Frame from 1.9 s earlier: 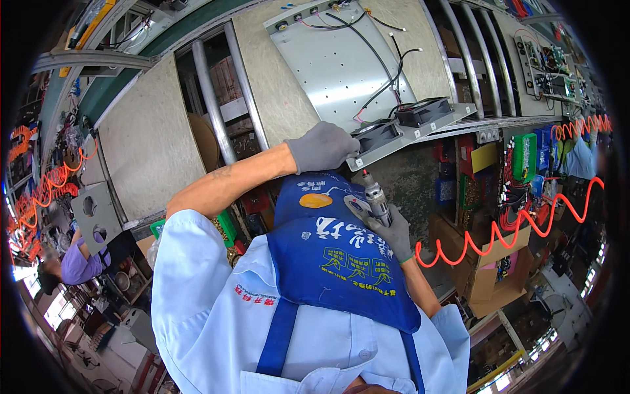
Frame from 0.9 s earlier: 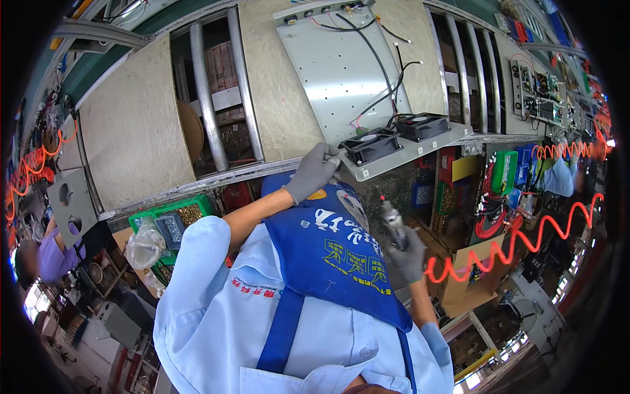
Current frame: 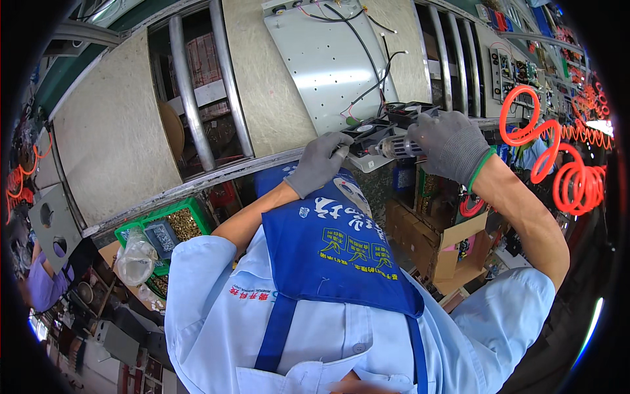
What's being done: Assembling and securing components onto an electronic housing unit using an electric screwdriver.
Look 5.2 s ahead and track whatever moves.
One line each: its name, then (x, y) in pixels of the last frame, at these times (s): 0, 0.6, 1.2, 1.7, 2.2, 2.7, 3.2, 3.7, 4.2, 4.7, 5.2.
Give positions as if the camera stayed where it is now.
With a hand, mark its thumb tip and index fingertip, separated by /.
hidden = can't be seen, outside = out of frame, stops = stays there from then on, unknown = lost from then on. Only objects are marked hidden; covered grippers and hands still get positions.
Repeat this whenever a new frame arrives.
grey metal housing with two fans: (340, 79) (342, 79) (337, 76) (341, 73) (364, 72) stops
silver powered screwdriver: (406, 147) (420, 157) (388, 143) (408, 148) (449, 200) (408, 248) (408, 234) (401, 201) (378, 214) (370, 217) (367, 213)
left hand: (345, 150)/(349, 140) (339, 143)/(343, 132) (340, 147)/(343, 135) (347, 146)/(352, 136) (387, 194)/(386, 193) (403, 186)/(398, 186) (366, 168)/(365, 168) (237, 220)/(233, 218) (181, 262)/(179, 263) (161, 256)/(160, 257) (165, 258)/(165, 255)
right hand: (430, 160)/(425, 137) (441, 173)/(440, 150) (416, 142)/(416, 138) (437, 159)/(436, 143) (440, 221)/(446, 210) (403, 260)/(403, 257) (406, 247)/(409, 244) (405, 218)/(405, 208) (381, 235)/(385, 221) (374, 237)/(380, 223) (371, 233)/(376, 219)

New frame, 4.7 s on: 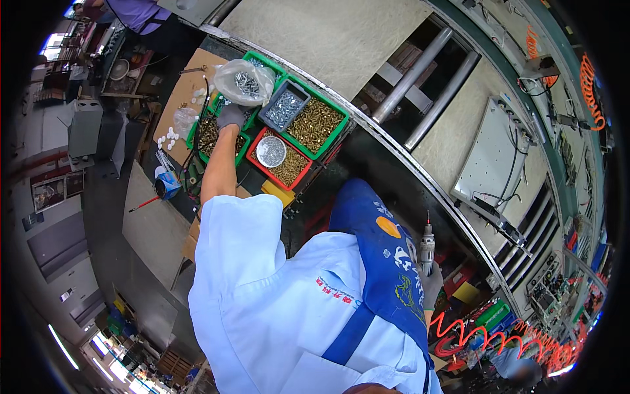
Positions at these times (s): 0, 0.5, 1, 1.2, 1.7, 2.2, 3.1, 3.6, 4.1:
grey metal housing with two fans: (494, 165) (494, 165) (494, 165) (494, 165) (494, 165) (494, 165) (497, 179) stops
silver powered screwdriver: (427, 249) (430, 244) (444, 252) (459, 257) (470, 259) (477, 267) (468, 256) (463, 256) (459, 254)
left hand: (242, 110)/(238, 110) (241, 116)/(242, 115) (234, 116)/(234, 107) (237, 111)/(237, 104) (270, 111)/(264, 108) (474, 190)/(471, 187) (480, 213)/(481, 213) (474, 216)/(476, 215) (470, 222)/(479, 220)
right hand: (417, 265)/(426, 261) (420, 260)/(428, 256) (424, 261)/(429, 260) (436, 264)/(438, 264) (443, 261)/(446, 259) (446, 263)/(449, 257) (440, 266)/(439, 261) (438, 269)/(439, 265) (433, 261)/(433, 263)

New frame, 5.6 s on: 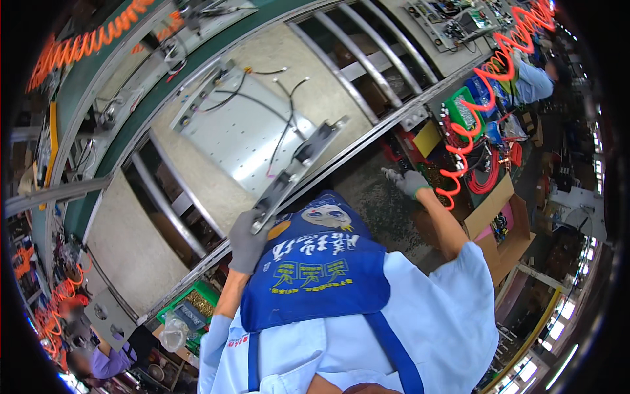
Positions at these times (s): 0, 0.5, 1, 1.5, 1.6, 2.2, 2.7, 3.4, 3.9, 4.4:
grey metal housing with two fans: (251, 140) (258, 135) (278, 124) (286, 126) (289, 124) (297, 123) (288, 127) (271, 159) (278, 156) (276, 154)
silver powered screwdriver: (396, 178) (416, 132) (412, 135) stops
left hand: (269, 221)/(259, 216) (283, 219)/(273, 224) (228, 169)/(216, 163) (243, 115)/(237, 108) (240, 104)/(234, 100) (174, 113)/(180, 112) (205, 149)/(203, 145) (227, 231)/(223, 227) (248, 232)/(243, 231) (246, 201)/(238, 196)
right hand: (394, 179)/(404, 180) (404, 133)/(405, 130) (366, 167)/(368, 144) (318, 186)/(319, 177) (319, 184)/(321, 178) (324, 185)/(325, 182) (337, 178)/(340, 173) (341, 166)/(344, 164) (322, 184)/(326, 179) (247, 195)/(235, 186)

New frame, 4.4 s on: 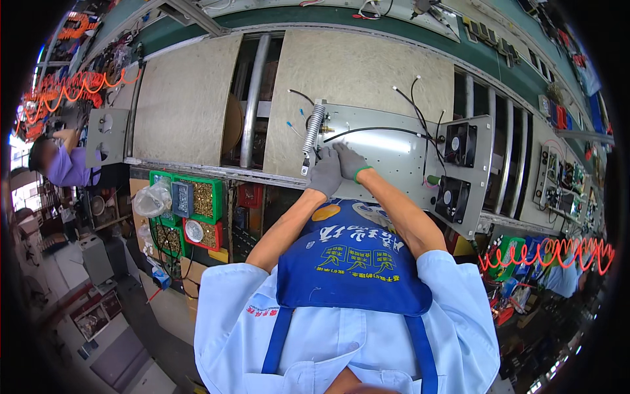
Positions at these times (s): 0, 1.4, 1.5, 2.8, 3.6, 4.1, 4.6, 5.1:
long black tube: (374, 128) (374, 128) (374, 128) (374, 128) (371, 132) (392, 144) (392, 134) (377, 118)
left hand: (335, 166)/(332, 156) (342, 190)/(337, 179) (342, 190)/(338, 179) (337, 190)/(333, 179) (365, 164)/(365, 153) (376, 154)/(379, 139) (366, 135)/(368, 134) (355, 129)/(352, 127)
right hand: (338, 162)/(335, 144) (398, 152)/(407, 147) (399, 154)/(407, 151) (423, 150)/(429, 144) (412, 136)/(417, 132) (405, 144)/(405, 142) (397, 154)/(397, 150) (398, 161)/(398, 158)

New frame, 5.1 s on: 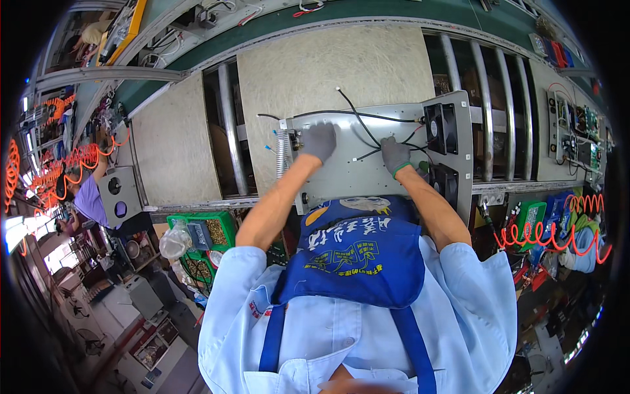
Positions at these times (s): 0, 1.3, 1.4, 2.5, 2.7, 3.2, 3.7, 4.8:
long black tube: (349, 112) (337, 107) (338, 102) (366, 138) (369, 136) (374, 133) (372, 138) (367, 130)
left hand: (329, 131)/(327, 129) (273, 146)/(276, 142) (270, 149)/(272, 144) (207, 183)/(204, 183) (198, 179)/(194, 178) (203, 162)/(201, 158) (317, 165)/(312, 149) (306, 198)/(301, 193)
right hand: (387, 148)/(386, 145) (339, 112)/(340, 106) (338, 106)/(340, 102) (337, 149)/(338, 137) (348, 155)/(353, 143) (345, 163)/(352, 155) (322, 155)/(327, 151) (309, 137)/(312, 134)

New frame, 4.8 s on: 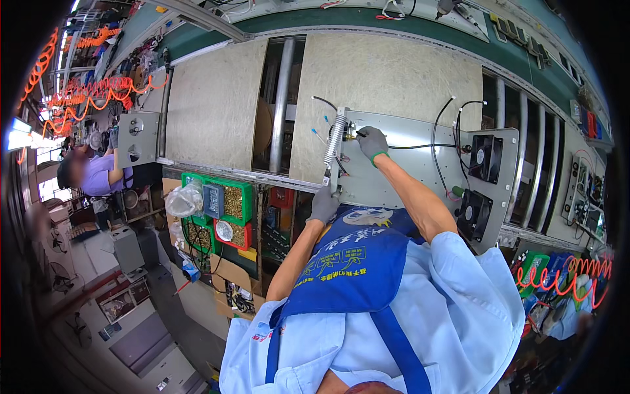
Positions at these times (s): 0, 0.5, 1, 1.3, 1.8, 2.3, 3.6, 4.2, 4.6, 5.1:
long black tube: (413, 147) (411, 146) (416, 148) (416, 146) (411, 143) (412, 143) (411, 141) (414, 144) (410, 127) (418, 132)
right hand: (358, 136)/(360, 134) (360, 138)/(361, 136) (358, 132)/(363, 138) (361, 127)/(361, 135) (362, 146)/(360, 143) (362, 144)/(361, 142) (357, 143)/(358, 144) (355, 139)/(357, 136) (366, 142)/(369, 141) (372, 158)/(373, 157)

